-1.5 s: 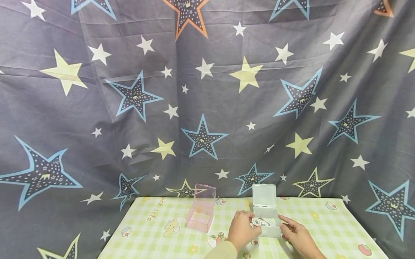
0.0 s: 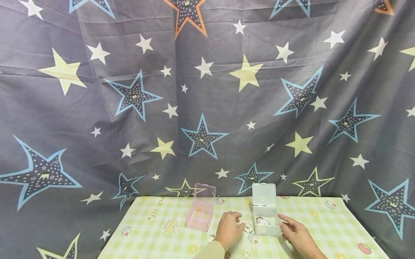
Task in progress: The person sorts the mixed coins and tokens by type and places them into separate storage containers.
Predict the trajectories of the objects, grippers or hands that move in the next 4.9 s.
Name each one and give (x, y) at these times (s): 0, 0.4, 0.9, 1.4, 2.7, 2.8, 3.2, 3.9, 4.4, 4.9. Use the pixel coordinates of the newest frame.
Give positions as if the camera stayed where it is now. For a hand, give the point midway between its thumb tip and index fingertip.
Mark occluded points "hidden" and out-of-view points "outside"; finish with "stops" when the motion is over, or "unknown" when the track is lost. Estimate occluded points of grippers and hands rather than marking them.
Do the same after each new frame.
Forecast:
white round token: (248, 228) (248, 228) (248, 228) (248, 231) (247, 235) (246, 235) (242, 230) (247, 221) (252, 220) (258, 221)
left hand: (238, 219) (239, 226) (243, 227) (244, 230) (242, 234) (241, 233) (237, 229) (242, 220) (247, 219) (253, 221)

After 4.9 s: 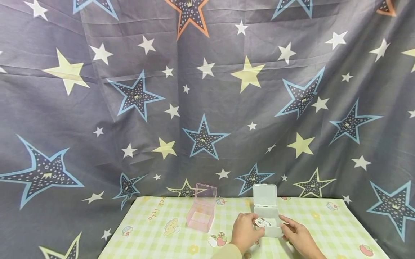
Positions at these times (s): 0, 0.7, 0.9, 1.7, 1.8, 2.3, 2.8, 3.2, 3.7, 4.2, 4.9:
left hand: (254, 222) (256, 220) (256, 219) (214, 207) (202, 205) (179, 213) (184, 212) (188, 215) (192, 220) stops
right hand: (274, 218) (274, 218) (274, 218) (274, 218) (275, 218) (278, 215) (251, 236) (243, 246) (239, 254) (240, 256) (242, 256)

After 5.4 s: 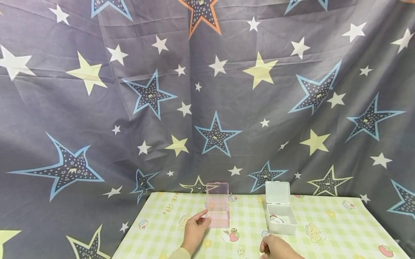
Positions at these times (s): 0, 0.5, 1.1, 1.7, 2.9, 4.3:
small metal coin: (262, 254) (261, 254) (259, 255) (259, 253) (258, 250) (226, 215)
right hand: (255, 253) (255, 253) (253, 254) (254, 255) (253, 247) (222, 213)

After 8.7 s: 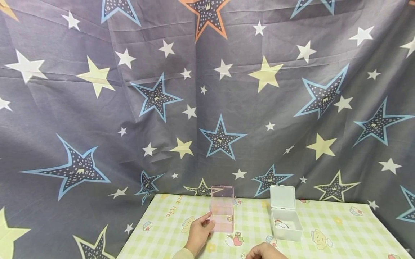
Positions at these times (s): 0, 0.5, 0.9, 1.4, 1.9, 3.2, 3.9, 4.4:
small metal coin: (246, 258) (246, 257) (245, 255) (248, 249) (244, 241) (233, 220) (229, 220) (229, 219)
right hand: outside outside (243, 257) (243, 246) (239, 238) (228, 218) (225, 218) (225, 218)

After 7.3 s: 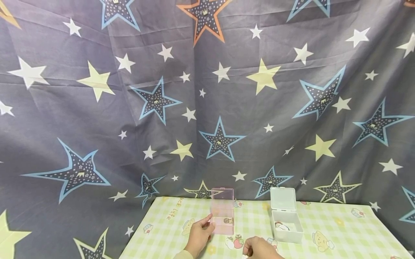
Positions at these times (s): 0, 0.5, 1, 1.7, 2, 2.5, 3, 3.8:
small metal coin: (245, 257) (244, 257) (243, 256) (243, 255) (242, 243) (238, 223) (230, 221) (230, 220)
right hand: (239, 256) (240, 257) (237, 255) (238, 255) (238, 242) (233, 221) (227, 220) (227, 220)

